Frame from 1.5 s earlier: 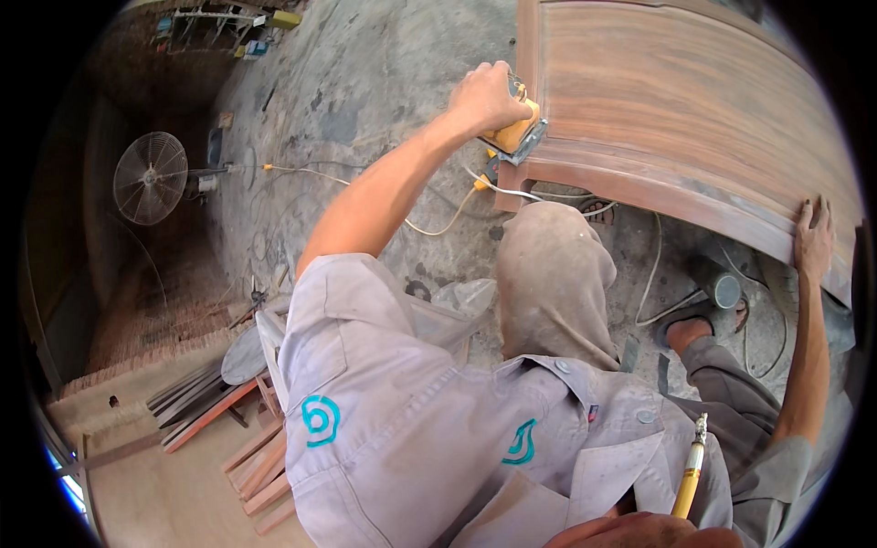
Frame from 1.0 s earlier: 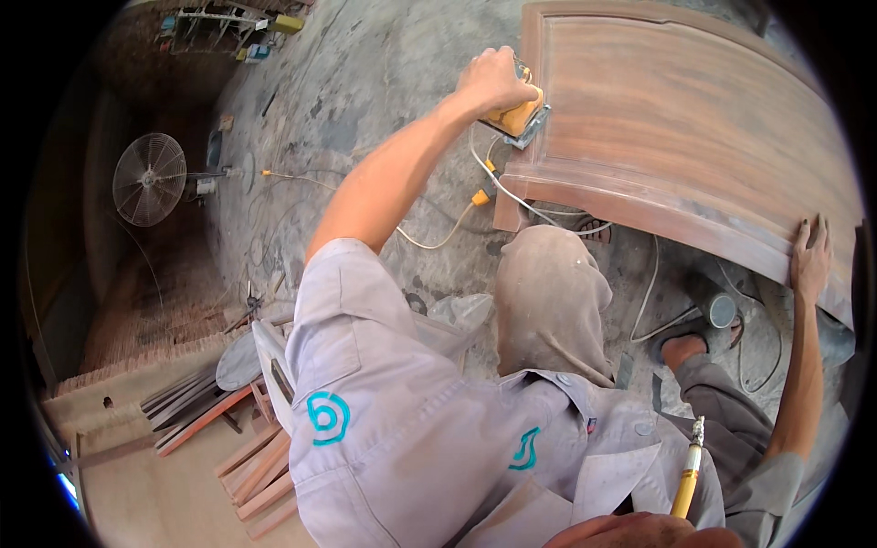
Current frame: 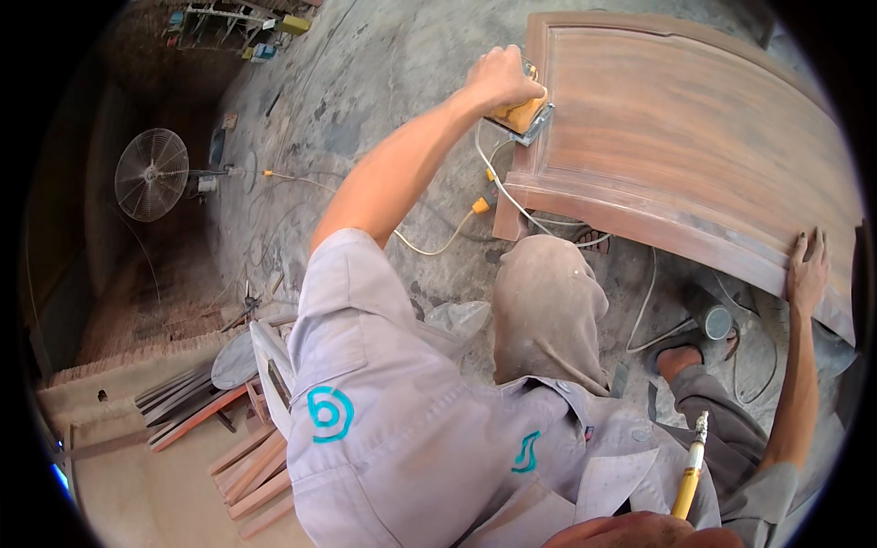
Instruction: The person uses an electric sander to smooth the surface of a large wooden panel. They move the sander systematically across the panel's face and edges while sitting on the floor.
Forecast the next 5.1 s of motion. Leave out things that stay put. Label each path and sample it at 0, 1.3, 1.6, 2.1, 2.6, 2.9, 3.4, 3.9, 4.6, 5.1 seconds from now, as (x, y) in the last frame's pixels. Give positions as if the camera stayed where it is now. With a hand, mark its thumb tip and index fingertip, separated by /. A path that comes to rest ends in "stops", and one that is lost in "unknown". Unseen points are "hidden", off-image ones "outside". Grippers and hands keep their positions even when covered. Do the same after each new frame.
yellow corded electric sander: (521, 111) (523, 65) (522, 117) (517, 161) (525, 122) (518, 164) (527, 153) (526, 150) (559, 153) (567, 152)
left hand: (536, 89)/(513, 63) (539, 48)/(516, 31) (539, 99)/(518, 67) (541, 144)/(532, 104) (544, 97)/(540, 85) (537, 152)/(531, 111) (527, 146)/(537, 116) (526, 143)/(542, 114) (563, 145)/(577, 112) (571, 145)/(586, 110)

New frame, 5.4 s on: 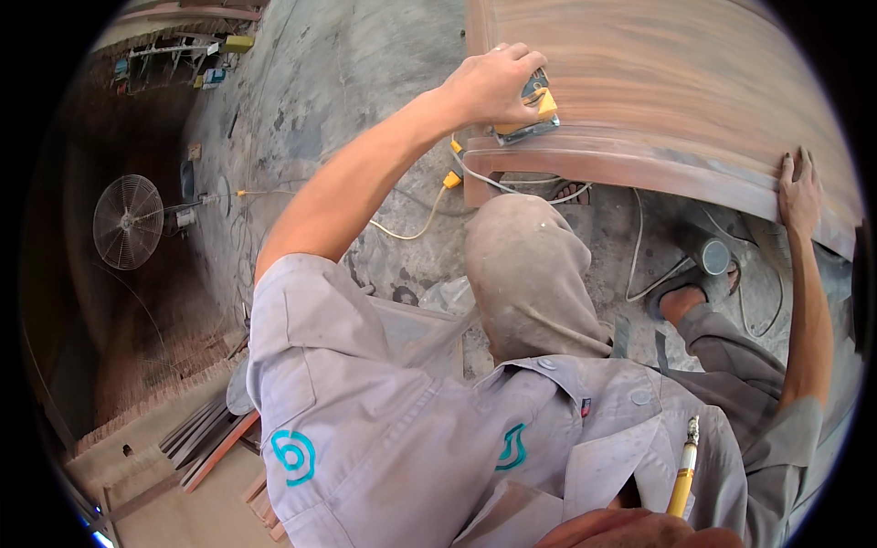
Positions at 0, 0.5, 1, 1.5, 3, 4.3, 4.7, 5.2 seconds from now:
yellow corded electric sander: (530, 111) (545, 110) (546, 109) (664, 93) (659, 105) (693, 119) (772, 150) hidden
left hand: (534, 102)/(541, 63) (553, 100)/(557, 61) (553, 99)/(559, 62) (688, 98)/(686, 56) (500, 98)/(474, 107) (492, 98)/(468, 107) (486, 98)/(464, 109) (482, 100)/(461, 111)
right hand: (792, 157)/(806, 147) (790, 156)/(806, 146) (788, 156)/(805, 146) (785, 154)/(801, 144) (661, 93)/(674, 55) (704, 117)/(724, 87) (777, 141)/(794, 120) unknown

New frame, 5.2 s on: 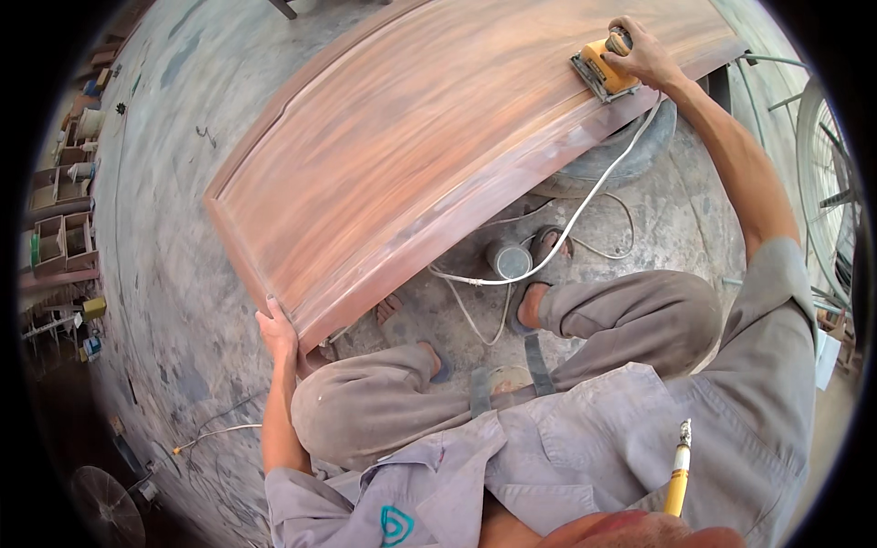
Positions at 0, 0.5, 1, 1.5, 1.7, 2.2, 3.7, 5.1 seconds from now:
yellow corded electric sander: (606, 67) (569, 85) (642, 88) (635, 93) (596, 110) (602, 106) (560, 132) (588, 107)
right hand: (607, 50)/(611, 24) (575, 60)/(577, 35) (634, 65)/(645, 46) (629, 72)/(645, 51) (600, 88)/(614, 61) (607, 84)/(621, 58) (567, 109)/(574, 76) (589, 84)/(600, 57)

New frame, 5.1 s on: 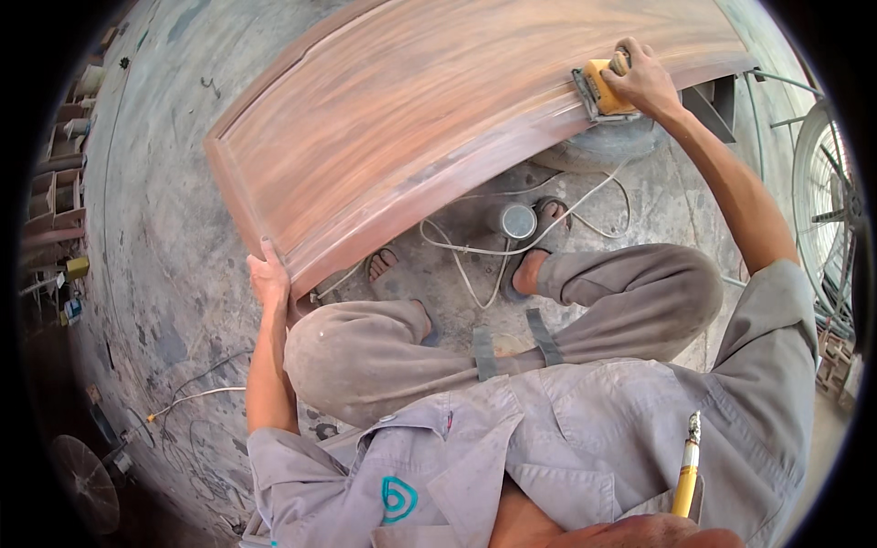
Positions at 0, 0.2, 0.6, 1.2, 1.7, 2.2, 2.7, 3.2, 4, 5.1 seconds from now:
yellow corded electric sander: (606, 88) (638, 84) (635, 83) (607, 93) (469, 156) (458, 168) (488, 150) (510, 135) (430, 177) (583, 138)
right hand: (610, 67)/(623, 46) (636, 61)/(653, 44) (635, 63)/(650, 46) (604, 72)/(620, 51) (478, 136)/(478, 102) (466, 152)/(466, 118) (489, 136)/(493, 102) (509, 115)/(514, 83) (433, 159)/(432, 124) (589, 123)/(574, 94)

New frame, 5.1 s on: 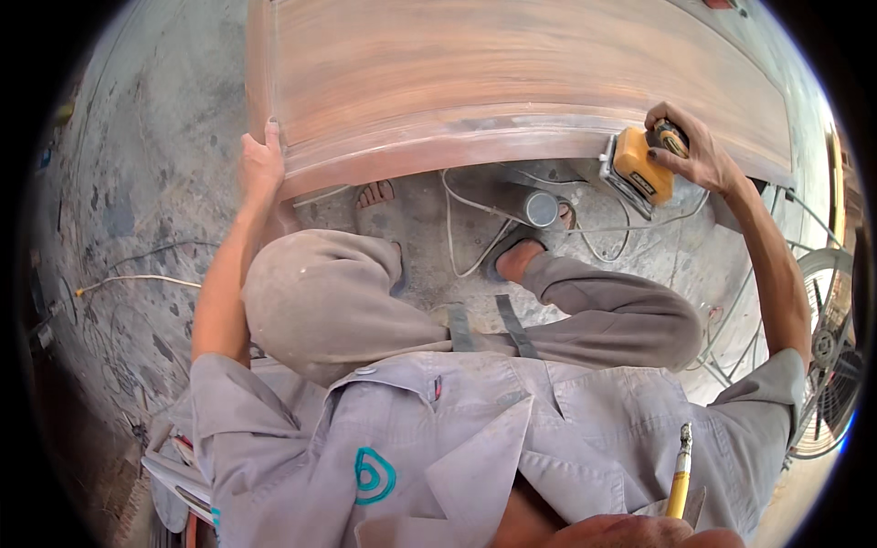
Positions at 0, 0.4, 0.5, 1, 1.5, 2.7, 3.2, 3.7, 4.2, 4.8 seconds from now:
yellow corded electric sander: (641, 166) (628, 140) (602, 135) (372, 155) (257, 197) (727, 156) (699, 132) (720, 125) (703, 119) (679, 111)
left hand: (272, 121)/(254, 140) (269, 127)/(252, 146) (269, 128)/(251, 147) (237, 148)/(257, 149) (249, 209)/(275, 201) (245, 162)/(240, 165) (251, 156)/(245, 161) (242, 164)/(238, 166) (242, 161)/(237, 167) (247, 157)/(243, 163)
right hand: (655, 157)/(653, 126) (640, 130)/(628, 102) (615, 121)/(599, 95) (363, 129)/(353, 108) (233, 184)/(233, 161) (731, 136)/(735, 130) (710, 116)/(718, 112) (731, 114)/(738, 112) (717, 107)/(726, 103) (693, 98)/(705, 93)

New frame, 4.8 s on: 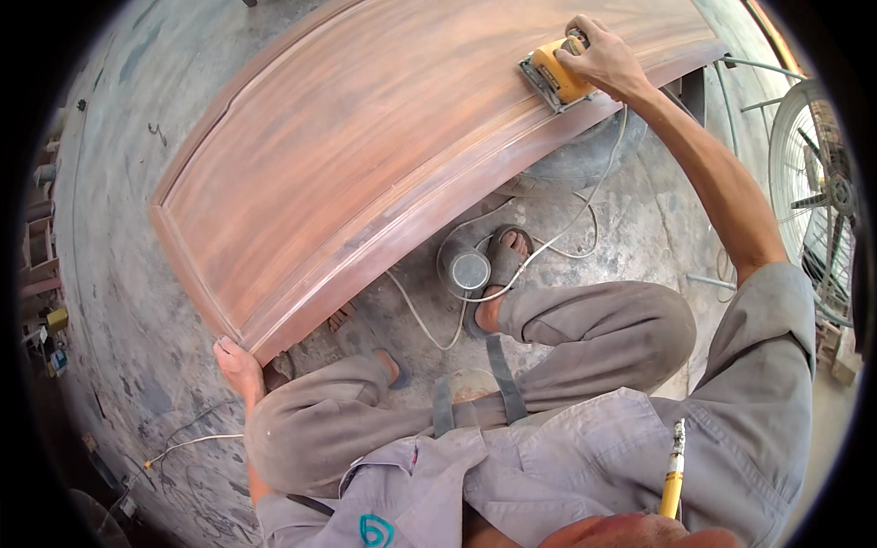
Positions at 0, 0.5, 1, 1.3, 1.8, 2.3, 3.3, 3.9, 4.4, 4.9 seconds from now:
yellow corded electric sander: (558, 73) (603, 56) (549, 75) (466, 116) (536, 52) (335, 66) (264, 90) (247, 47) (217, 75) hidden
left hand: (222, 336)/(224, 337) (221, 341)/(223, 341) (223, 335)/(223, 337) (226, 330)/(227, 333) (231, 331)/(234, 336) (238, 328)/(235, 338) (238, 321)/(245, 336) (238, 326)/(246, 340) (235, 324)/(244, 336) (231, 323)/(240, 333)
right hand: (561, 48)/(572, 32) (608, 34)/(617, 23) (554, 51)/(566, 35) (467, 88)/(475, 58) (531, 22)/(546, 8) (315, 44)/(326, 16) (258, 72)/(242, 60) (254, 40)/(222, 47) (220, 70)/(195, 70) (281, 106)/(263, 84)

